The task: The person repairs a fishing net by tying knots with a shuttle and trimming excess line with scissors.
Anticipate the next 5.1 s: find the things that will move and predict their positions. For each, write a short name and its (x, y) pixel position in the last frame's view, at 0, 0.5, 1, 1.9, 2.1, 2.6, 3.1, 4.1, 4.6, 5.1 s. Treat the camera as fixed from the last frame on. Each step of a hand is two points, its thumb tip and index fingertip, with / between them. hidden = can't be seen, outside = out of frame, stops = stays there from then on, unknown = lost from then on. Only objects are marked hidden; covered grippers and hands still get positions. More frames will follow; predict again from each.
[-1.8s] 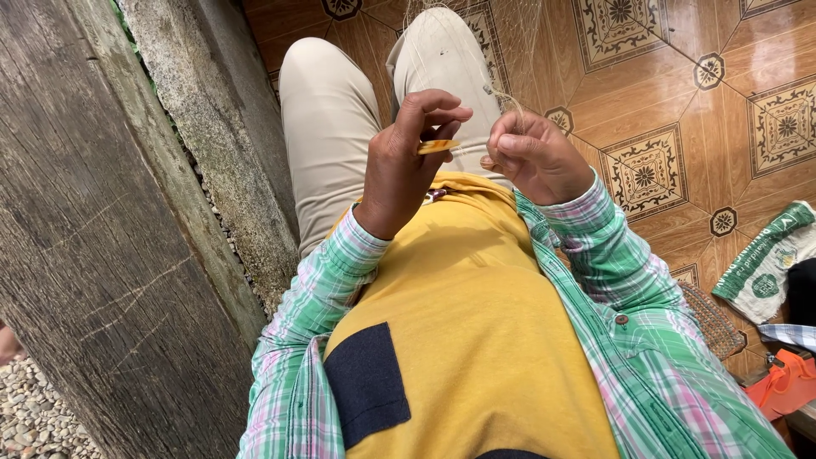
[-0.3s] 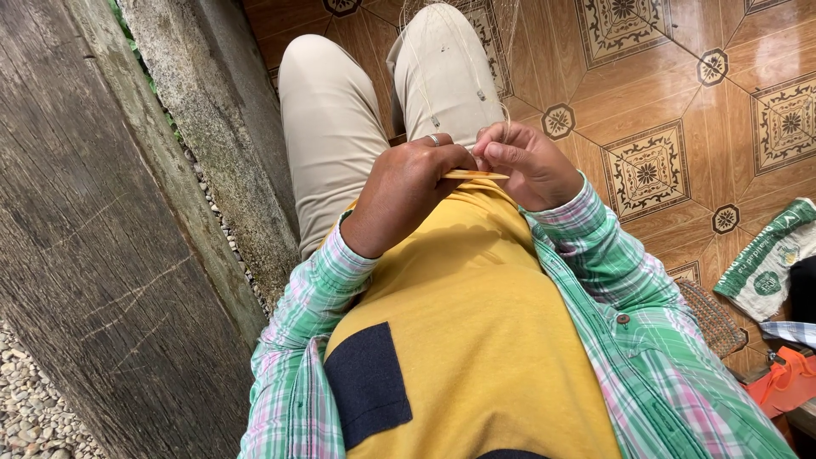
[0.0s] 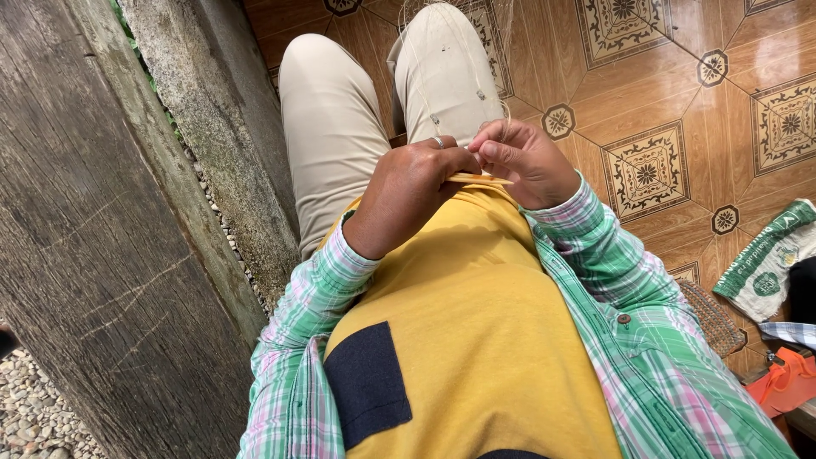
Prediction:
orange netting shuttle: (462, 179) (460, 175) (398, 140) (414, 185) (410, 140) (490, 127) (487, 140) (480, 117) (459, 123) (439, 114)
white nylon fishing net: (491, 45) (489, 43) (506, 26) outside outside outside outside outside outside outside
left hand: (463, 182)/(474, 175) (457, 178)/(466, 171) (422, 120)/(438, 84) (444, 187)/(451, 149) (448, 134)/(459, 118) (491, 139)/(500, 129) (495, 146)/(503, 141) (484, 130)/(480, 90) (460, 112)/(458, 99) (464, 127)/(447, 96)
right hand: (476, 152)/(471, 150) (486, 150)/(480, 150) (513, 134)/(510, 139) (543, 83)/(536, 78) (541, 75)/(534, 68) (529, 80)/(521, 74) (526, 84)/(518, 79) (495, 105)/(498, 102) (471, 121)/(473, 121) (481, 121)/(479, 120)

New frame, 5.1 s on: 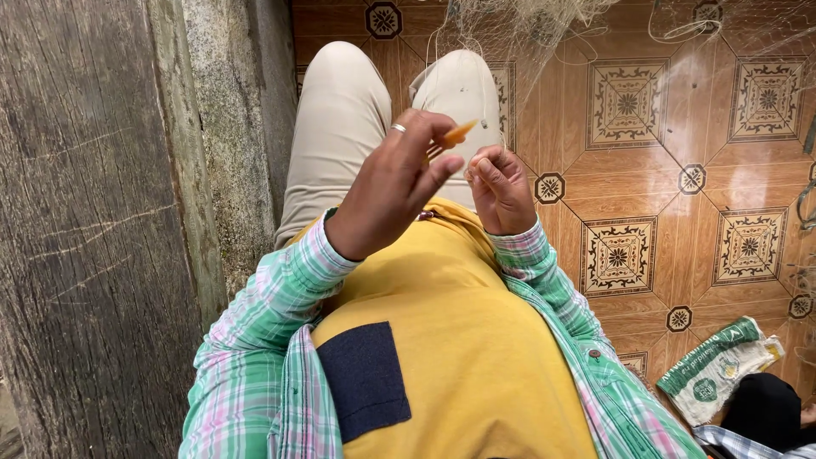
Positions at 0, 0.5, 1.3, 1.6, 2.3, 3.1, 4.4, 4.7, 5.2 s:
orange netting shuttle: (444, 140) (442, 173) (433, 199) (442, 149) (465, 137) (431, 155) (466, 160) stops
white nylon fishing net: (525, 19) (525, 26) (515, 33) stops
left hand: (462, 158)/(455, 128) (473, 183)/(466, 181) (437, 215)/(411, 205) (473, 159)/(448, 182) (492, 148)/(493, 124) (454, 136)/(458, 95) (466, 155)/(449, 160) (467, 157)/(452, 161) (472, 164)/(473, 140)
right hand: (479, 163)/(477, 161) (480, 163)/(479, 162) (471, 169)/(471, 168) (455, 168)/(457, 166) (467, 175)/(461, 152) (491, 164)/(489, 165) (500, 160)/(491, 160) (496, 162)/(489, 160) (483, 167)/(481, 163)

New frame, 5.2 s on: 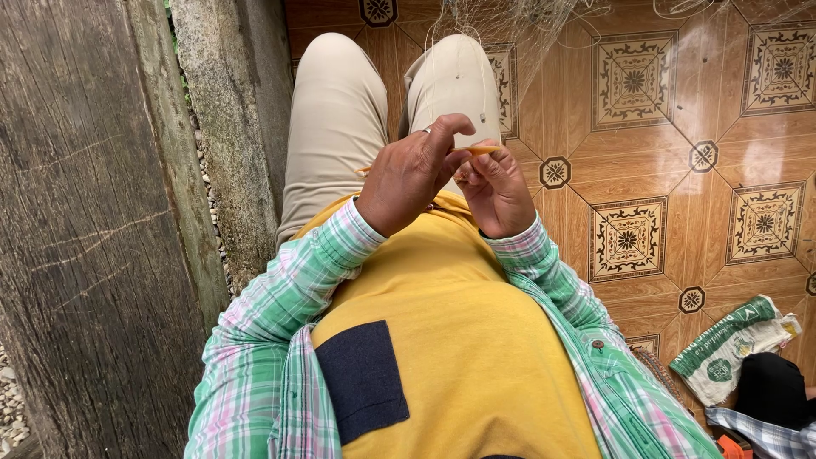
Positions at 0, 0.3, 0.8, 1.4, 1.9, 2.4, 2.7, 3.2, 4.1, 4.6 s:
orange netting shuttle: (464, 150) (477, 156) (460, 180) (444, 163) (422, 135) (457, 193) (441, 136) (427, 94) (397, 71) (382, 67)
white nylon fishing net: (513, 18) (510, 18) (513, 18) (516, 19) (512, 21) (513, 24) (514, 22) (507, 24) (502, 27) (500, 28)
left hand: (468, 154)/(468, 130) (476, 162)/(489, 140) (453, 184)/(472, 174) (452, 190)/(432, 174) (457, 142)/(464, 164) (465, 200)/(459, 195) (474, 147)/(459, 171) (467, 93)/(456, 130) (433, 59)/(427, 90) (420, 52)/(416, 84)
right hand: (481, 156)/(479, 152) (466, 155)/(470, 150) (477, 137)/(476, 137) (487, 141)/(486, 141) (480, 146)/(477, 146) (482, 146)/(479, 146) (465, 145)/(467, 142) (467, 161)/(465, 166) (469, 171)/(462, 168) (467, 171)/(464, 168)

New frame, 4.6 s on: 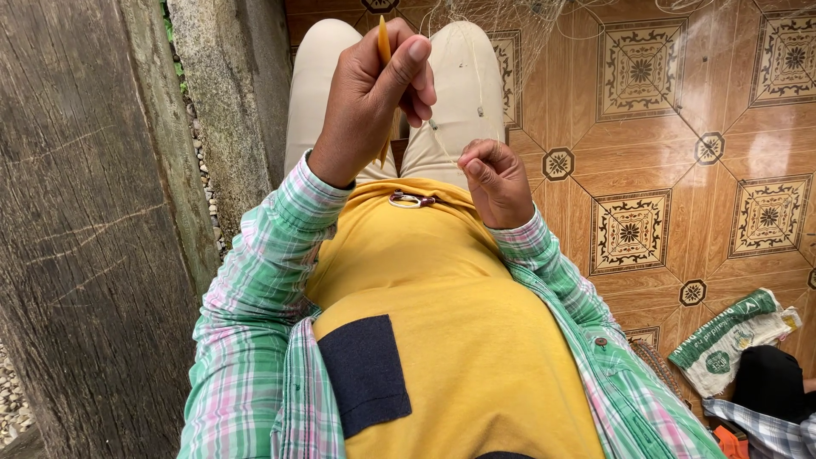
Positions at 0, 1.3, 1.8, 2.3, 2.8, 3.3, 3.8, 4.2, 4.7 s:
orange netting shuttle: (384, 56) (431, 127) (404, 104) (388, 92) (394, 93) (395, 91) (386, 93) (390, 94) (387, 86)
white nylon fishing net: (507, 15) outside outside (499, 9) (506, 17) (504, 16) outside outside outside
left hand: (423, 40)/(419, 74) (458, 127)/(469, 119) (429, 100)/(429, 107) (409, 84)/(410, 91) (418, 91)/(416, 98) (416, 87)/(409, 88) (410, 88)/(403, 87) (412, 87)/(405, 87) (411, 85)/(399, 78)
right hand: (471, 165)/(467, 161) (511, 133)/(481, 138) (505, 130)/(496, 129) (527, 129)/(517, 125) (487, 130)/(483, 125) (498, 125)/(494, 124) (479, 122)/(474, 116) (471, 130)/(461, 123) (490, 117)/(480, 115)

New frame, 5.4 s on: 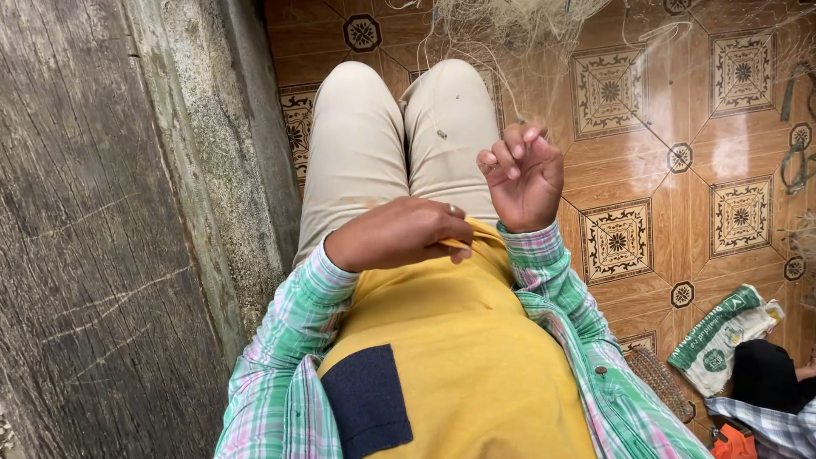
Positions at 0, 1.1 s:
orange netting shuttle: (449, 242) (437, 197)
white nylon fishing net: (510, 23) (508, 41)
left hand: (457, 255)/(453, 255) (478, 198)/(470, 216)
right hand: (537, 139)/(532, 140) (524, 153)/(518, 160)

